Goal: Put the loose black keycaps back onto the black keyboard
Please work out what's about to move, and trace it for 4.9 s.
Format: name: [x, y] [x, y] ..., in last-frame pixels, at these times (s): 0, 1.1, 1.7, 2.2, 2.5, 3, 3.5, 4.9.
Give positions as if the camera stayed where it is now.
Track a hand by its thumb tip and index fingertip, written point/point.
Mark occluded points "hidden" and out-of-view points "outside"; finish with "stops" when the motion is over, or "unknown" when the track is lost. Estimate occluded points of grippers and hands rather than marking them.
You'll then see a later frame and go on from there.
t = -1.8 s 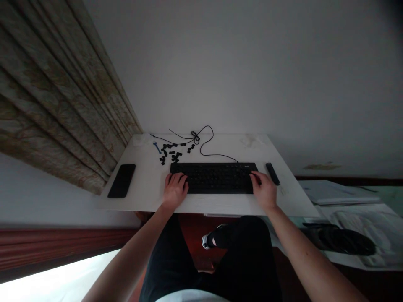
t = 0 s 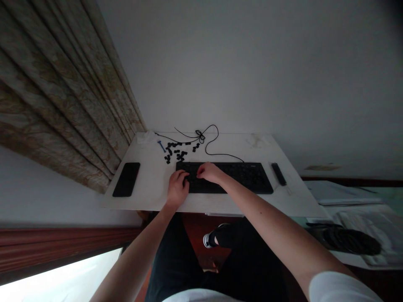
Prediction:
left hand: [185, 181]/[189, 175] [186, 180]/[191, 176] [190, 182]/[194, 177] [191, 183]/[195, 178] [191, 183]/[195, 178] [191, 183]/[196, 179] [193, 184]/[196, 179] [175, 156]/[175, 154]
right hand: [197, 178]/[198, 177] [198, 181]/[196, 180] [198, 177]/[198, 177] [199, 177]/[197, 178] [198, 178]/[197, 178] [198, 178]/[199, 176] [204, 168]/[207, 171] [270, 172]/[266, 177]

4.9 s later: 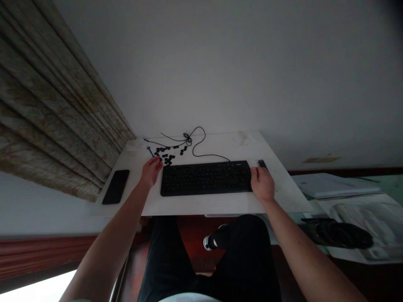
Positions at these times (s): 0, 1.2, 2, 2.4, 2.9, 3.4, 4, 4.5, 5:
black keycap: [161, 159] [217, 189] [226, 186] [217, 177] [207, 165] [215, 162] [204, 168] stops
left hand: [160, 160]/[161, 159] [217, 190]/[216, 189] [169, 180]/[171, 176] [173, 180]/[174, 175] stops
right hand: [253, 169]/[251, 174] [218, 193]/[216, 190] [226, 188]/[226, 187] [215, 178]/[216, 178] [206, 167]/[207, 168] [214, 163]/[214, 164] [204, 169]/[204, 170] stops

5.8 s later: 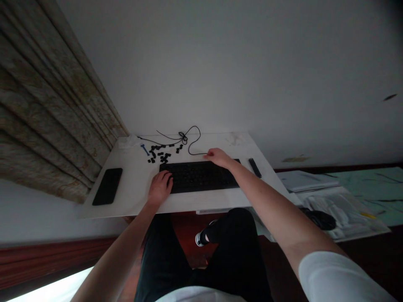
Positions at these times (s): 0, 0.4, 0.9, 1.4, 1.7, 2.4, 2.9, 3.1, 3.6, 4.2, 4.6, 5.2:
black keycap: hidden hidden hidden hidden [170, 153] [181, 149] [211, 170] [228, 172] [236, 167] [242, 165] [216, 169] [204, 174]
left hand: [171, 180]/[172, 175] [171, 180]/[173, 175] [158, 162]/[160, 157] [169, 155]/[169, 150] [171, 157]/[172, 152] [179, 149]/[180, 147] [209, 169]/[210, 169] [226, 173]/[227, 173] [211, 174]/[213, 171] [173, 178]/[173, 172] [169, 176]/[170, 171] [169, 176]/[170, 172]
right hand: [204, 159]/[208, 161] [243, 163]/[242, 165] [242, 166]/[239, 165] [242, 166]/[239, 165] [242, 166]/[239, 166] [242, 166]/[239, 166] [236, 172]/[236, 169] [231, 177]/[230, 170] [238, 171]/[235, 166] [242, 168]/[240, 164] [216, 170]/[215, 170] [204, 177]/[204, 178]

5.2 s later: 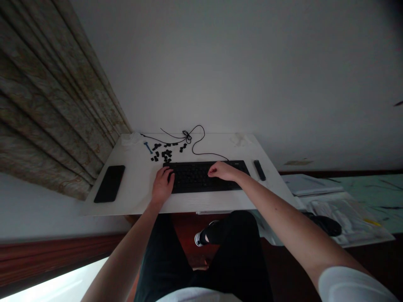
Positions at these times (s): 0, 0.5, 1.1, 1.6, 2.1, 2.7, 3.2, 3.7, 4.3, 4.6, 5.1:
black keycap: [208, 174] [208, 175] [208, 174] [208, 175] [207, 175] [208, 175] [208, 175] [208, 176] [211, 169] [215, 167] [218, 171]
left hand: [172, 175]/[174, 171] [172, 175]/[174, 171] [172, 174]/[174, 171] [173, 175]/[174, 171] [173, 175]/[174, 171] [173, 174]/[174, 171] [173, 175]/[174, 171] [173, 175]/[174, 171] [173, 175]/[174, 171] [173, 175]/[174, 171] [182, 177]/[184, 173]
right hand: [209, 177]/[208, 178] [208, 177]/[208, 178] [208, 177]/[208, 178] [208, 177]/[209, 177] [207, 178]/[209, 177] [208, 178]/[209, 177] [208, 178]/[209, 177] [208, 177]/[209, 178] [211, 174]/[211, 174] [214, 171]/[215, 171] [218, 172]/[218, 173]

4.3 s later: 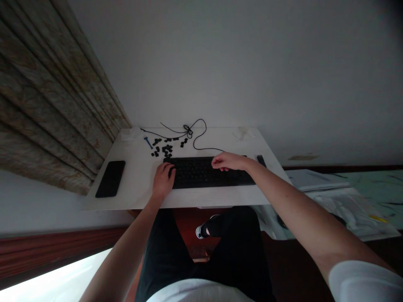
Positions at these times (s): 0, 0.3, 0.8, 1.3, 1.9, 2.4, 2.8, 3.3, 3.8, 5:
black keycap: [212, 164] [217, 163] [220, 166] [215, 179] [217, 181] [216, 183] [216, 183] [216, 184] [226, 180] [211, 171]
left hand: [174, 170]/[175, 167] [174, 171]/[175, 166] [183, 173]/[185, 168] [213, 181]/[215, 177] [216, 185]/[213, 182] [217, 186]/[213, 185] [217, 187]/[214, 185] [217, 187]/[214, 185] [189, 178]/[192, 175] [190, 177]/[191, 173]
right hand: [212, 169]/[213, 170] [216, 167]/[217, 167] [220, 167]/[219, 168] [216, 178]/[214, 182] [217, 186]/[214, 182] [218, 188]/[214, 184] [218, 189]/[214, 184] [218, 189]/[214, 185] [227, 184]/[226, 180] [212, 174]/[210, 172]

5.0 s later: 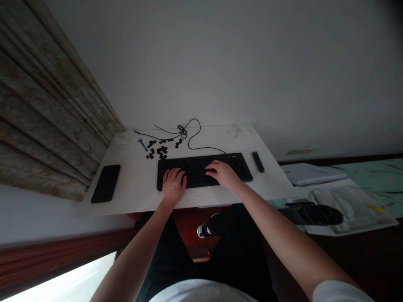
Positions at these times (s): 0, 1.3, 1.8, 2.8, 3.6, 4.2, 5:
right hand: [207, 173]/[205, 171] [205, 172]/[205, 172] [206, 172]/[204, 172] [205, 172]/[203, 172] [205, 172]/[206, 173] [204, 175]/[209, 171] [242, 164]/[241, 165]

